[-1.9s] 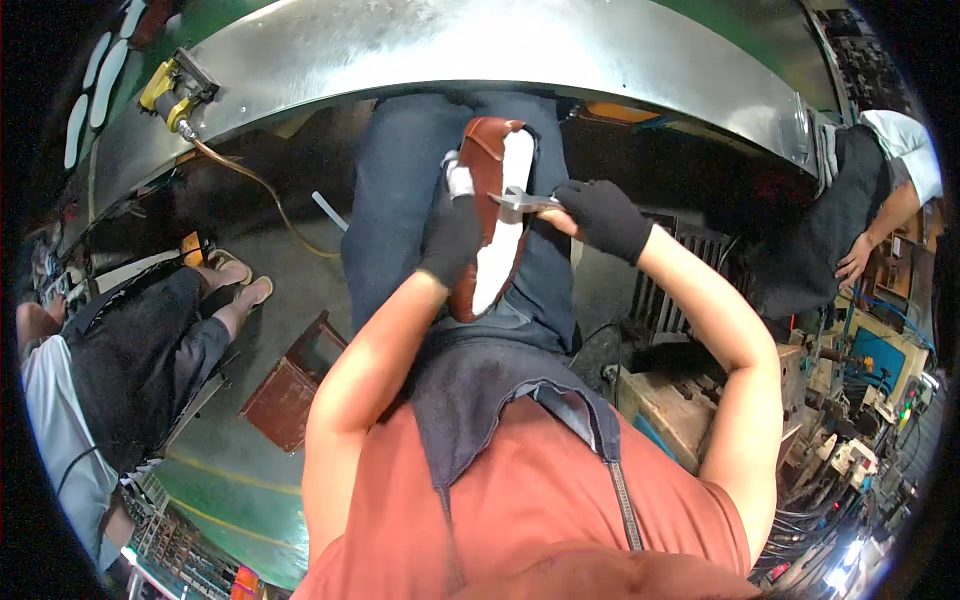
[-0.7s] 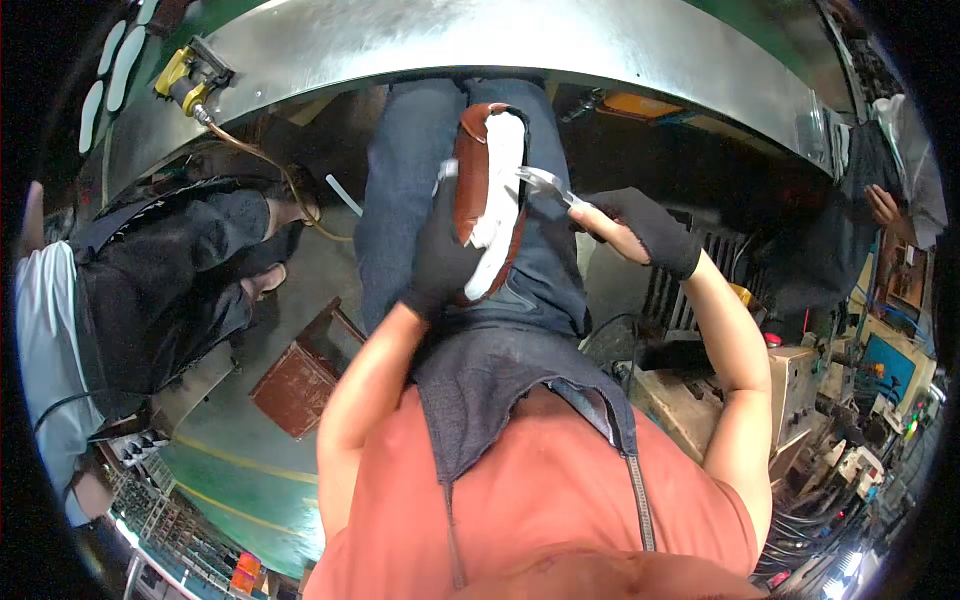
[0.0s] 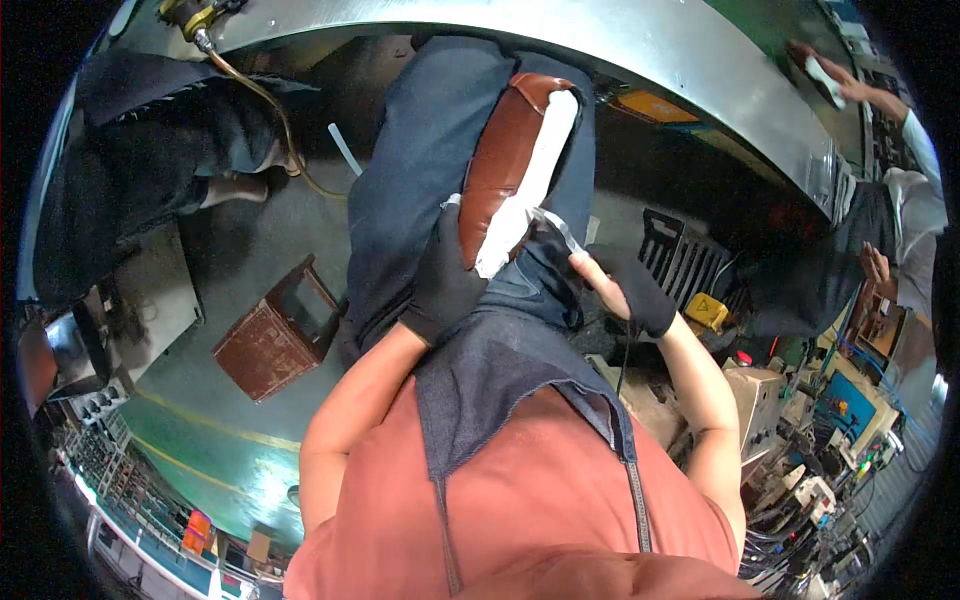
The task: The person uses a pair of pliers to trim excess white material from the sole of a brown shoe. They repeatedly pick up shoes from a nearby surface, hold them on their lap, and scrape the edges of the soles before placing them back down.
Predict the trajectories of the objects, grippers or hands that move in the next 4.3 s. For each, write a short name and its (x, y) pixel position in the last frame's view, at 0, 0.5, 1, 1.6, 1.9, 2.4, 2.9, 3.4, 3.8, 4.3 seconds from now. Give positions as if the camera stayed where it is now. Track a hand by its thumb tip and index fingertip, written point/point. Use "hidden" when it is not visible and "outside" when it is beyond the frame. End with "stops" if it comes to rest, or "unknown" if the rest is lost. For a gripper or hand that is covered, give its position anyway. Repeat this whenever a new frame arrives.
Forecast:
metal lasting pliers: (558, 232) (542, 232) (564, 242) (552, 253) (551, 256) (545, 245) (533, 240) (600, 234) (566, 192) (540, 217)
brown leather shoe with white sole: (514, 168) (526, 160) (531, 146) (534, 163) (535, 168) (526, 153) (525, 162) (525, 160) (542, 165) (525, 148)
left hand: (505, 249)/(474, 207) (510, 249)/(500, 207) (516, 211)/(492, 182) (521, 245)/(482, 186) (515, 246)/(493, 196) (511, 231)/(503, 205) (515, 246)/(490, 193) (532, 179)/(505, 116) (511, 178)/(496, 138) (508, 208)/(482, 157)
right hand: (575, 257)/(586, 273) (553, 247)/(564, 243) (593, 271)/(607, 260) (566, 272)/(580, 270) (561, 271)/(574, 270) (550, 264)/(570, 259) (548, 261)/(562, 249) (611, 268)/(607, 284) (592, 221)/(608, 232) (561, 231)/(580, 219)

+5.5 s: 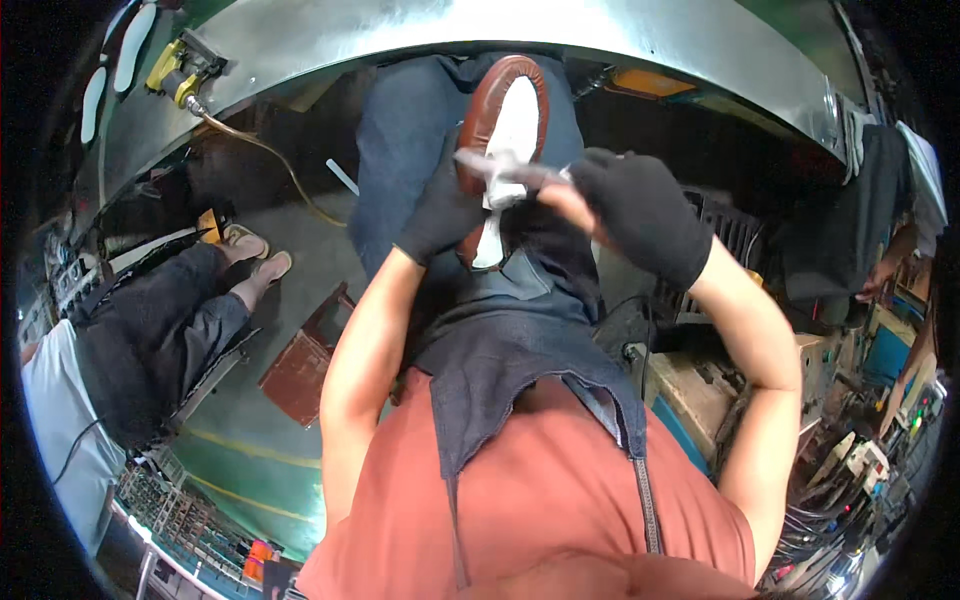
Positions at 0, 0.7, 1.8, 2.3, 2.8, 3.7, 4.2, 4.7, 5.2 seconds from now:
metal lasting pliers: (518, 172) (538, 170) (540, 164) (537, 158) (565, 172) (536, 198) (493, 252) (542, 349) (555, 305)
brown leather shoe with white sole: (502, 150) outside hidden hidden hidden hidden hidden hidden hidden
brown leather shoe with white sole: hidden outside outside outside (437, 84) (505, 177) (468, 210) (479, 276) (496, 287)
left hand: (510, 197)/(496, 149) outside outside outside (432, 99)/(431, 65) (492, 81)/(521, 98) (427, 185)/(471, 173) (481, 309)/(490, 245) (529, 280)/(529, 211)
right hand: (555, 202)/(583, 187) (551, 179)/(527, 219) (552, 172)/(541, 171) (547, 167)/(534, 165) (572, 184)/(540, 206) (552, 209)/(511, 220) (492, 278)/(492, 265) (535, 366)/(540, 333) (526, 334)/(525, 309)

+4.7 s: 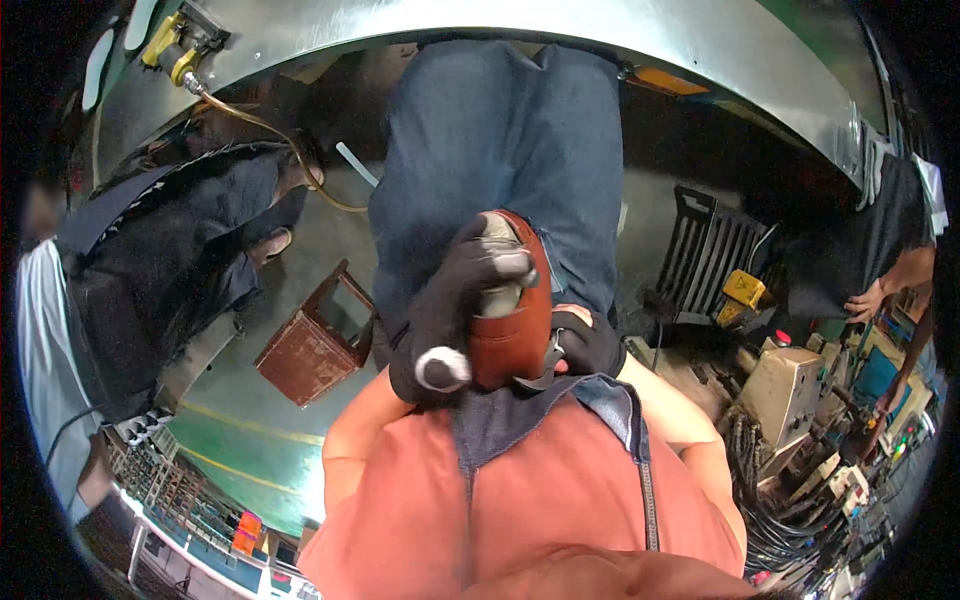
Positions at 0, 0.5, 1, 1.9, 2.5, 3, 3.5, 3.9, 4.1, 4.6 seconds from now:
metal lasting pliers: (552, 354) (570, 313) (591, 261) (594, 207) (551, 195) (594, 200) (585, 220) (576, 227) (645, 246) (576, 209)
brown leather shoe with white sole: (510, 304) (530, 318) (539, 197) (555, 174) (536, 157) (541, 156) (538, 164) (537, 163) (452, 211) (561, 155)
left hand: (505, 330)/(514, 259) (557, 304)/(559, 226) (489, 166)/(507, 148) (542, 176)/(525, 130) (530, 210)/(495, 151) (545, 225)/(528, 197) (530, 233)/(523, 203) (521, 240)/(505, 197) (398, 214)/(375, 166) (552, 237)/(508, 159)
right hand: (544, 370)/(550, 337) (533, 333)/(534, 308) (583, 286)/(570, 274) (612, 206)/(620, 226) (572, 224)/(584, 223) (615, 236)/(623, 251) (599, 245)/(620, 262) (589, 250)/(606, 259) (652, 274)/(656, 285) (602, 235)/(616, 239)

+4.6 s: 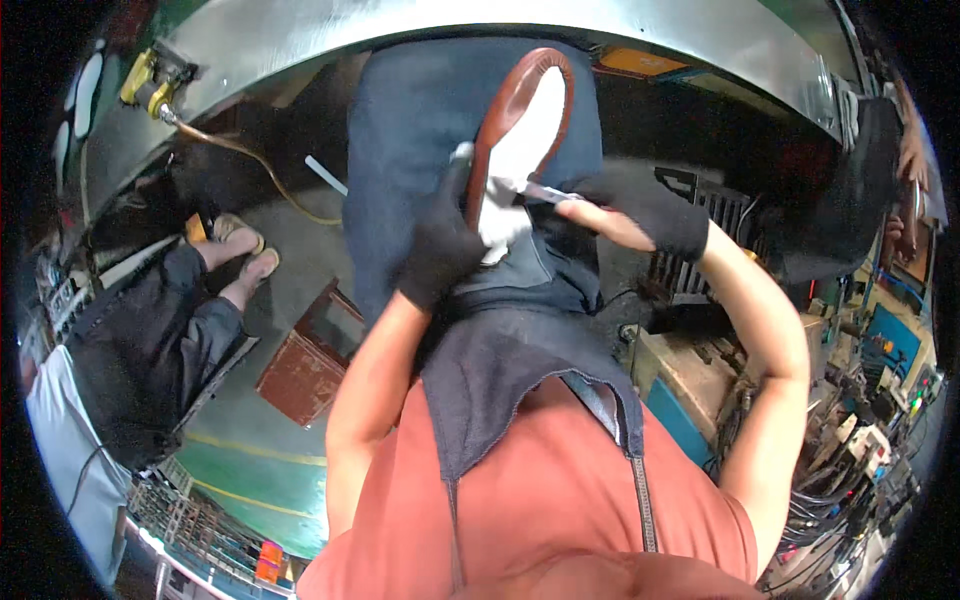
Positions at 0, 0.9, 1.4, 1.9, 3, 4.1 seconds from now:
metal lasting pliers: (537, 192) (515, 204) (518, 148) (546, 199) (511, 142) (512, 216)
brown leather shoe with white sole: (518, 142) (467, 138) (468, 142) (466, 87) outside hidden
brown leather shoe with white sole: hidden hidden hidden outside outside (504, 212)
left hand: (518, 223)/(465, 153) (439, 148)/(459, 141) (487, 175)/(481, 145) (464, 69)/(465, 60) outside (444, 98)/(512, 116)
right hand: (565, 213)/(583, 217) (548, 221)/(566, 211) (546, 186)/(572, 167) (552, 217)/(527, 245) (520, 153)/(507, 175) (544, 204)/(488, 241)

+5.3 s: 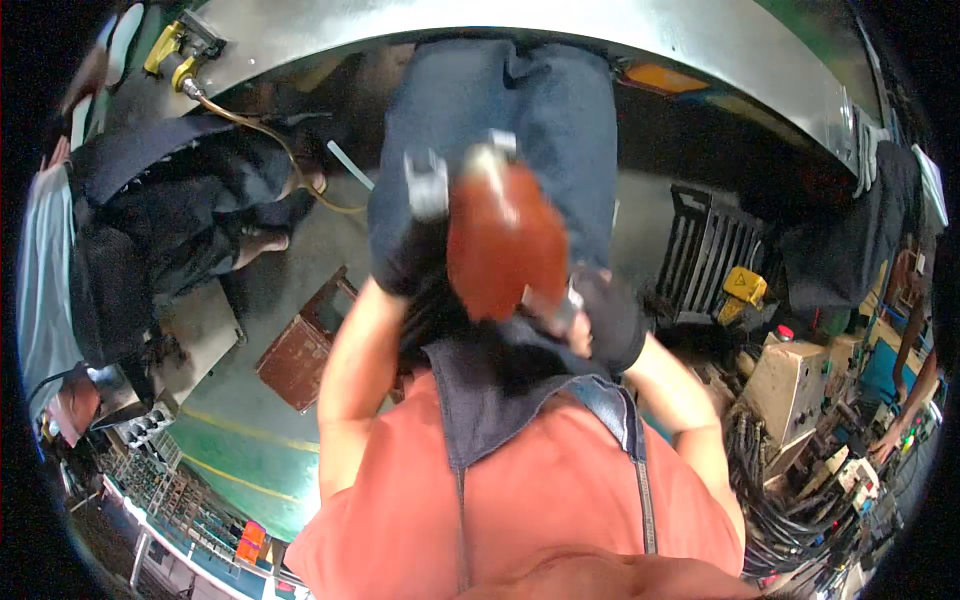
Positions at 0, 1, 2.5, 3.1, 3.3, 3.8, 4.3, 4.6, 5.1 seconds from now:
metal lasting pliers: (555, 312) (564, 160) (578, 227) (536, 228) (565, 240) (575, 185) (571, 189) (555, 183) (566, 197)
brown leather shoe with white sole: (504, 240) (535, 160) (522, 141) (523, 143) (525, 143) (535, 146) (535, 143) (531, 156) (555, 153)
left hand: (433, 166)/(490, 155) (515, 151)/(518, 130) (518, 222)/(490, 179) (521, 227)/(483, 173) (527, 230)/(474, 170) (528, 228)/(481, 168) (536, 236)/(493, 169) (523, 249)/(511, 199) (552, 166)/(518, 128)
right hand: (551, 314)/(554, 290) (585, 186)/(610, 193) (585, 260)/(588, 275) (555, 256)/(555, 257) (561, 253)/(559, 257) (594, 211)/(611, 220) (596, 218)/(609, 222) (574, 209)/(595, 202) (586, 215)/(602, 202)

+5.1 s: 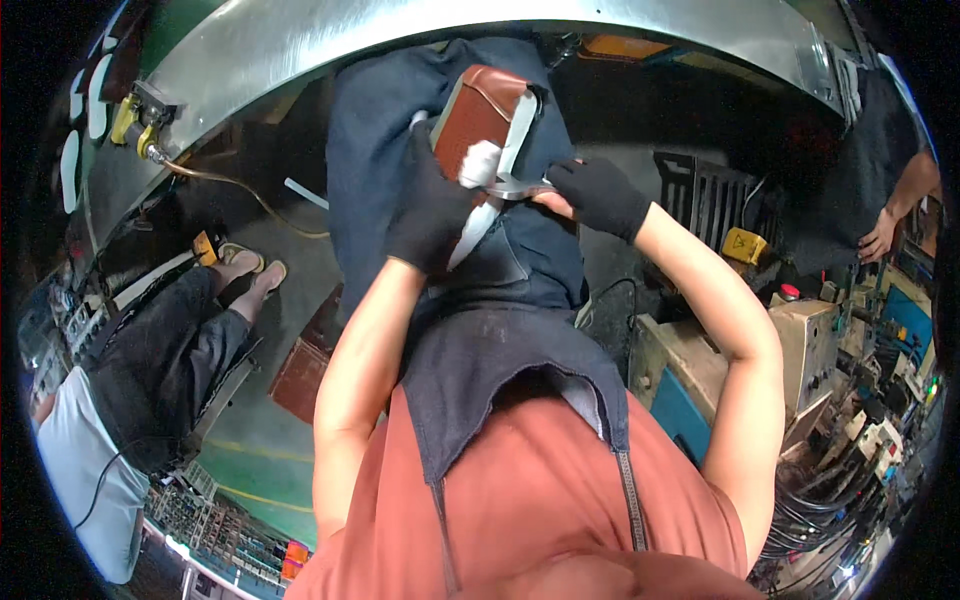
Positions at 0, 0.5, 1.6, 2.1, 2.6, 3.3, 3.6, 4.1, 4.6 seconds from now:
metal lasting pliers: (518, 189) (483, 178) (528, 213) (523, 206) (532, 202) (555, 209) (547, 217) (603, 203) (519, 181)
brown leather shoe with white sole: (483, 150) (470, 161) (481, 170) (476, 160) (474, 153) (474, 164) (474, 159) (426, 183) (482, 131)
left hand: (489, 162)/(452, 130) (478, 199)/(439, 140) (487, 245)/(472, 198) (492, 236)/(451, 176) (485, 224)/(473, 179) (477, 252)/(419, 200) (469, 252)/(424, 206) (393, 265)/(350, 210) (477, 204)/(431, 153)
right hand: (539, 204)/(557, 186) (523, 205)/(539, 193) (547, 233)/(570, 235) (545, 228)/(570, 236) (545, 218)/(561, 207) (552, 227)/(550, 255) (553, 215)/(532, 253) (604, 228)/(556, 252) (541, 198)/(562, 207)

